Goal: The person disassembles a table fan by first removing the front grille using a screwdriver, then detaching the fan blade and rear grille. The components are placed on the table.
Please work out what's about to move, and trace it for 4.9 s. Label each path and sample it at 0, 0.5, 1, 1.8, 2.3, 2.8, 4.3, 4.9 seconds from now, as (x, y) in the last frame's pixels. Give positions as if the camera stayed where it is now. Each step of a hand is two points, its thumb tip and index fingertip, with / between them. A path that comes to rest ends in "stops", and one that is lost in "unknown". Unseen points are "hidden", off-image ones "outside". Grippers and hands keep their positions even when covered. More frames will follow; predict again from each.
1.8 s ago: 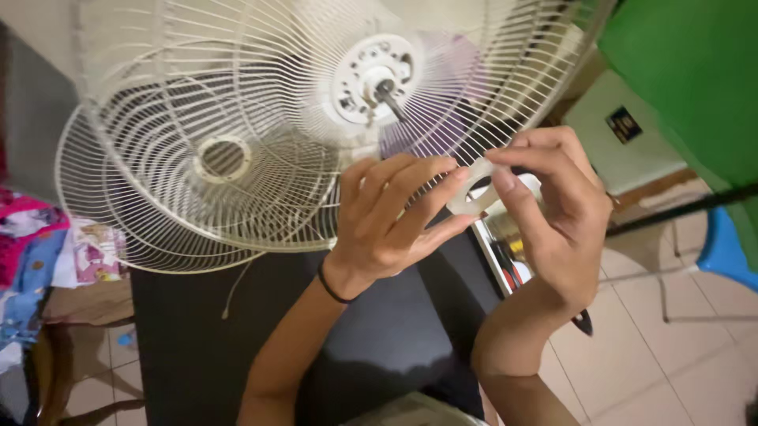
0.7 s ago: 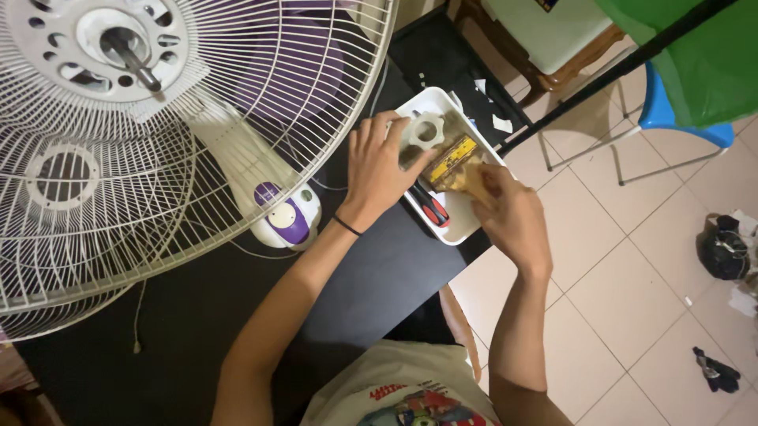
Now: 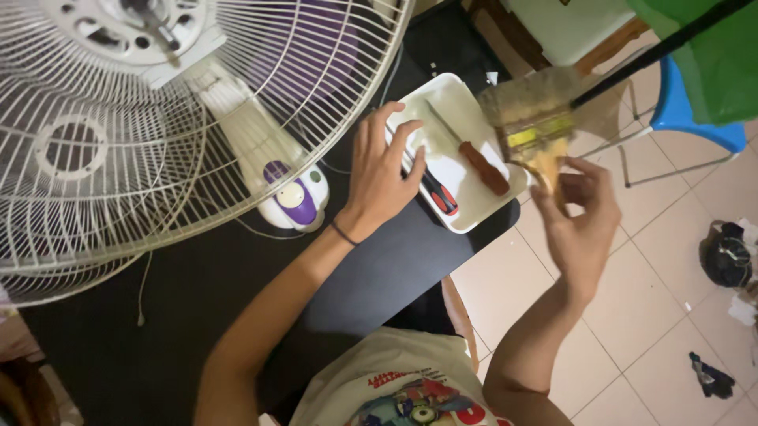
white plastic lock nut: (415, 142) (443, 148) stops
wide wooden-handled paintbrush: (540, 142) (394, 175) (380, 196) (373, 211) stops
white wire rear fan grille: (128, 9) (128, 9) (128, 9) (128, 9) outside outside outside outside
left hand: (426, 153)/(421, 122) (336, 175)/(334, 170) (343, 192)/(343, 186) (34, 167)/(5, 170) outside outside outside outside
right hand: (535, 187)/(564, 164) (393, 222)/(403, 196) (368, 222)/(377, 202) outside outside outside (138, 57)/outside (105, 122)/(104, 125)

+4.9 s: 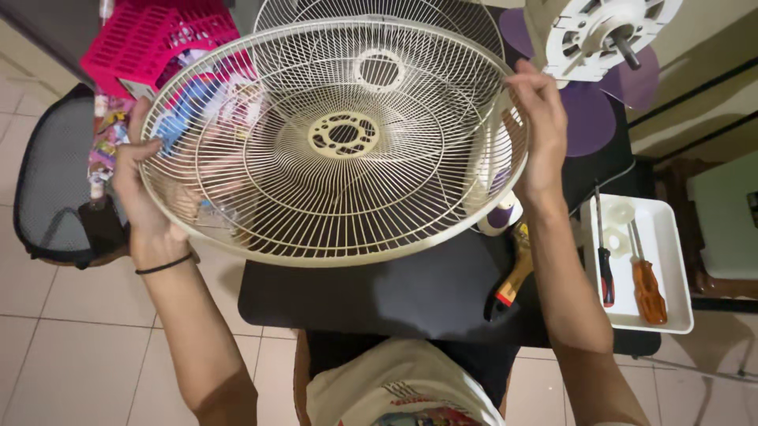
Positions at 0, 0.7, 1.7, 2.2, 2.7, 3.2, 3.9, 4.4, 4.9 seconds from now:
white wire rear fan grille: (343, 135) (347, 129) (359, 109) (369, 89) (369, 74) (364, 72) (368, 72) (362, 69) (367, 66)
left hand: (145, 144)/(152, 92) (168, 106)/(185, 71) (210, 108)/(236, 96) (224, 75)/(231, 60) (276, 107)/(250, 86) (266, 113)/(237, 83) (261, 101)/(245, 69) (256, 100)/(245, 69) (304, 86)/(276, 58)
right hand: (530, 87)/(509, 87) (383, 229)/(398, 215) (390, 209)/(397, 200) (378, 181)/(382, 175) (375, 166)/(386, 163) (374, 169)/(376, 165) (359, 169)/(362, 160) (343, 170)/(345, 165) (365, 155)/(369, 147)

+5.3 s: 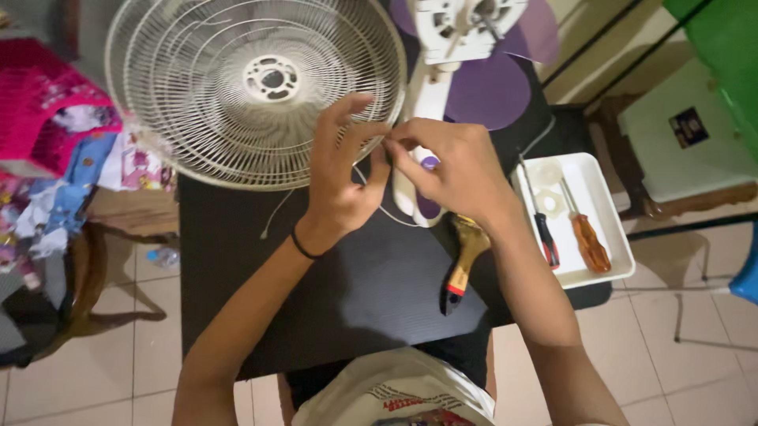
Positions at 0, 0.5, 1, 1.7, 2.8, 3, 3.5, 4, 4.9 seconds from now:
black and red screwdriver: (541, 222) (541, 222) (541, 222) (563, 221) (636, 169) (706, 147) (639, 113) (640, 110) (666, 106)
left hand: (381, 148)/(383, 127) (493, 201)/(500, 193) (541, 234)/(545, 226) (547, 249)/(556, 230) (585, 153)/(619, 137) (612, 124)/(630, 95) (535, 49)/outside (529, 59)/outside (518, 28)/outside
right hand: (392, 148)/(393, 138) (572, 162)/(574, 167) (587, 216)/(595, 207) (581, 232)/(587, 227) (715, 160)/(699, 167) outside outside/(746, 92) outside/(744, 91) outside/(752, 119)

